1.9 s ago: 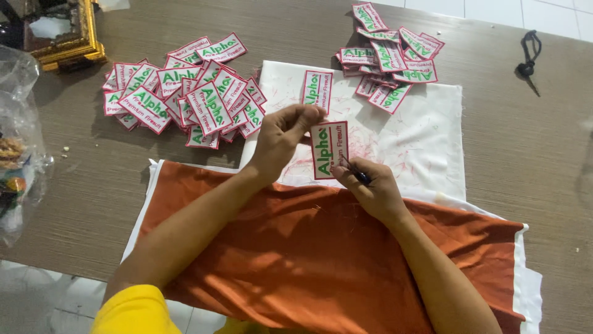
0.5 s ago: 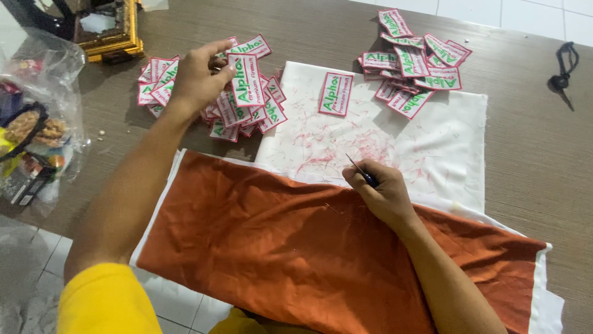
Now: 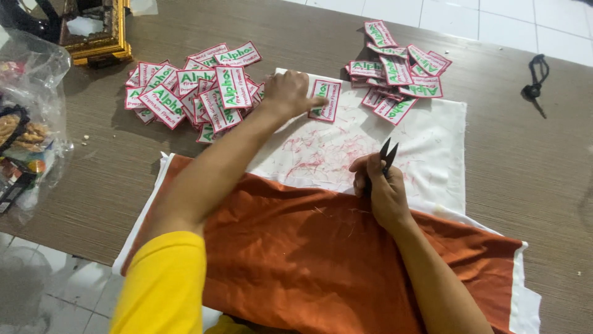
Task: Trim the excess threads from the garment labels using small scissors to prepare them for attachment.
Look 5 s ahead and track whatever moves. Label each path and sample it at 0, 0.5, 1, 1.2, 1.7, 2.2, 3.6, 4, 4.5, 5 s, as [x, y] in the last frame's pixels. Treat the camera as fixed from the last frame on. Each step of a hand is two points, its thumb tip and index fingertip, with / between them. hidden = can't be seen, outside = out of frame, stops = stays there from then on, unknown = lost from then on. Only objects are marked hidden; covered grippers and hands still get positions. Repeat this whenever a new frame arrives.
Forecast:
red-bordered white Alpha label: [324, 100] [361, 145] [341, 165] [339, 169] [336, 177] [336, 172] [331, 181] [332, 183] [331, 184] [337, 175]
small black thread snips: [383, 161] [399, 164] [390, 158] [386, 158] [379, 177] [364, 163] [356, 169] [351, 164] [366, 169] [369, 172]
left hand: [326, 103]/[302, 94] [346, 144]/[352, 133] [334, 165]/[333, 153] [334, 171]/[332, 161] [334, 164]/[333, 166] [333, 163]/[335, 145] [327, 163]/[334, 160] [330, 164]/[334, 162] [332, 167]/[334, 164] [330, 165]/[328, 142]
right hand: [376, 153]/[352, 169] [366, 152]/[404, 121] [353, 161]/[369, 135] [363, 146]/[360, 149] [354, 164]/[353, 162] [352, 158]/[365, 158] [346, 167]/[357, 170] [346, 168]/[360, 165] [354, 165]/[363, 171] [359, 162]/[358, 171]

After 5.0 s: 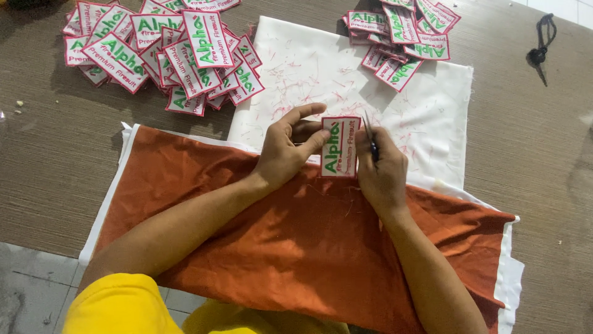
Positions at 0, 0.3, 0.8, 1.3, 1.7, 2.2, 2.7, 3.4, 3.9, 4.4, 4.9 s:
red-bordered white Alpha label: [340, 147] [335, 151] [337, 157] [338, 154] [336, 150] [339, 151] [336, 153] [340, 155] [347, 164] [334, 164] [331, 168]
small black thread snips: [372, 142] [363, 147] [373, 150] [408, 121] [360, 149] [361, 147] [359, 148] [361, 151] [406, 137] [379, 147] [421, 130]
left hand: [328, 134]/[325, 107] [326, 136]/[322, 103] [330, 142]/[325, 104] [324, 139]/[330, 115] [323, 133]/[328, 121] [327, 133]/[333, 126] [328, 133]/[336, 127] [332, 137]/[338, 131] [341, 148]/[346, 140] [342, 149]/[341, 137] [338, 157]/[341, 143]
right hand: [361, 130]/[358, 141] [352, 142]/[366, 147] [357, 139]/[369, 148] [402, 122]/[391, 122] [344, 145]/[364, 139] [349, 144]/[362, 139] [349, 145]/[360, 148] [344, 146]/[361, 148] [385, 129]/[377, 139] [349, 140]/[352, 137] [396, 124]/[388, 125]

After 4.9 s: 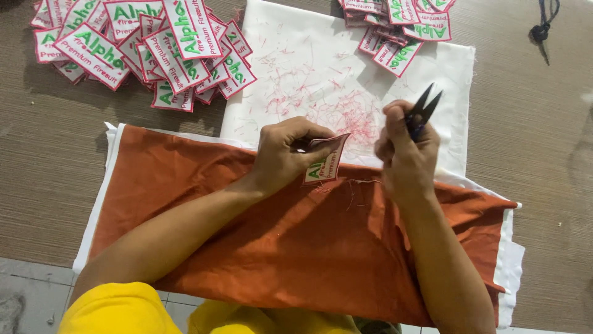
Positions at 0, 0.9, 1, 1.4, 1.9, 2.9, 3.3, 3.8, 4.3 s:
red-bordered white Alpha label: [325, 159] [321, 155] [321, 152] [318, 149] [324, 143] [329, 145] [330, 147] [379, 124] [388, 118]
small black thread snips: [420, 115] [372, 127] [374, 127] [362, 150] [359, 151] [375, 160] [371, 161] [432, 122] [437, 123]
left hand: [332, 147]/[335, 132] [328, 142]/[328, 130] [328, 141]/[328, 129] [324, 143]/[307, 146] [320, 143]/[311, 157] [316, 145]/[309, 159] [325, 152]/[308, 150] [342, 159]/[346, 167] [310, 98]/[315, 76]
right hand: [393, 109]/[385, 111] [373, 126]/[367, 144] [374, 128]/[369, 143] [347, 145]/[361, 148] [344, 151]/[363, 149] [336, 169]/[357, 137] [338, 168]/[349, 130] [426, 107]/[413, 118] [433, 110]/[421, 113]

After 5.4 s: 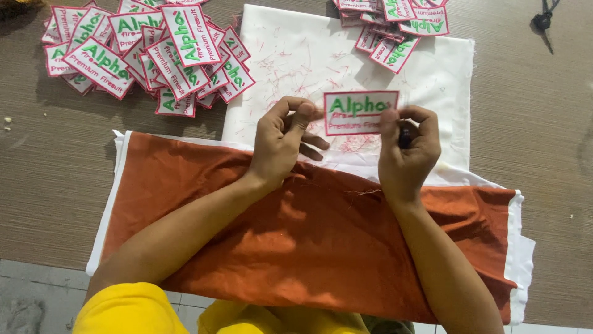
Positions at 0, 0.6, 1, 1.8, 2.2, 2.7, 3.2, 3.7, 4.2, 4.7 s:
red-bordered white Alpha label: [360, 113] [352, 119] [339, 131] [345, 137] [342, 136] [363, 127] [351, 139] [346, 138] [340, 149] [338, 147]
small black thread snips: [405, 136] [351, 137] [360, 142] [357, 145] [370, 146] [363, 158] [382, 148] [383, 140] [362, 139] [376, 140]
left hand: [309, 105]/[317, 110] [309, 113]/[318, 120] [305, 113]/[314, 116] [317, 132]/[322, 135] [311, 125]/[316, 127] [311, 121]/[330, 135] [325, 128]/[329, 118] [328, 133]/[318, 96] [330, 137]/[323, 97] [312, 115]/[322, 120]
right hand: [393, 112]/[400, 115] [335, 136]/[356, 125] [341, 139]/[364, 130] [339, 138]/[360, 135] [343, 137]/[361, 135] [364, 141]/[367, 139] [345, 140]/[378, 115] [356, 129]/[354, 133] [344, 140]/[365, 133] [352, 135]/[353, 141]

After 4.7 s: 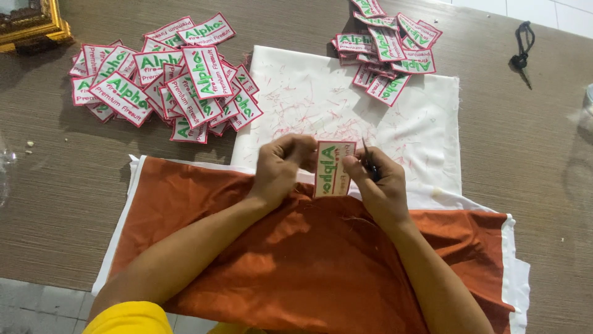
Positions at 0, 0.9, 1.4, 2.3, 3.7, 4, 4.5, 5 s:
red-bordered white Alpha label: [335, 169] [339, 187] [329, 164] [328, 166] [353, 167] [345, 174] [338, 172] [333, 170]
small black thread snips: [370, 162] [382, 167] [368, 156] [366, 161] [381, 148] [388, 162] [378, 162] [367, 162]
left hand: [311, 140]/[320, 144] [340, 173]/[346, 168] [324, 160]/[324, 142] [328, 154]/[332, 148] [341, 163]/[341, 147] [338, 169]/[338, 165] [334, 162]/[338, 158] [332, 160]/[339, 154]
right hand: [348, 158]/[348, 163] [355, 151]/[353, 154] [354, 151]/[366, 142] [347, 156]/[363, 154] [359, 141]/[354, 158] [351, 156]/[364, 129] [387, 149]/[385, 144] [351, 160]/[366, 153]

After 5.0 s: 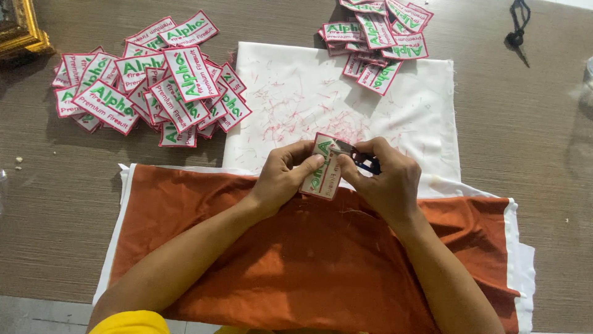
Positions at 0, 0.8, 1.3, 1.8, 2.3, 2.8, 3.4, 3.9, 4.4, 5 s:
red-bordered white Alpha label: [325, 167] [328, 169] [330, 154] [328, 151] [349, 160] [364, 138] [349, 126] [342, 140] [331, 138] [336, 149]
small black thread snips: [359, 157] [401, 139] [367, 157] [370, 153] [392, 146] [417, 135] [400, 135] [398, 137] [377, 142] [406, 131]
left hand: [323, 157]/[331, 150] [327, 159]/[333, 150] [324, 155]/[325, 145] [325, 151]/[321, 137] [342, 175]/[342, 163] [294, 132]/[319, 164] [261, 91]/[301, 93] [339, 144]/[332, 127] [328, 144]/[320, 135] [329, 152]/[321, 146]
right hand: [343, 156]/[358, 148] [388, 124]/[367, 146] [340, 153]/[335, 148] [336, 152]/[353, 132] [361, 135]/[361, 135] [398, 121]/[393, 121] [373, 127]/[380, 124] [377, 127]/[377, 125] [353, 135]/[351, 141] [396, 118]/[377, 135]

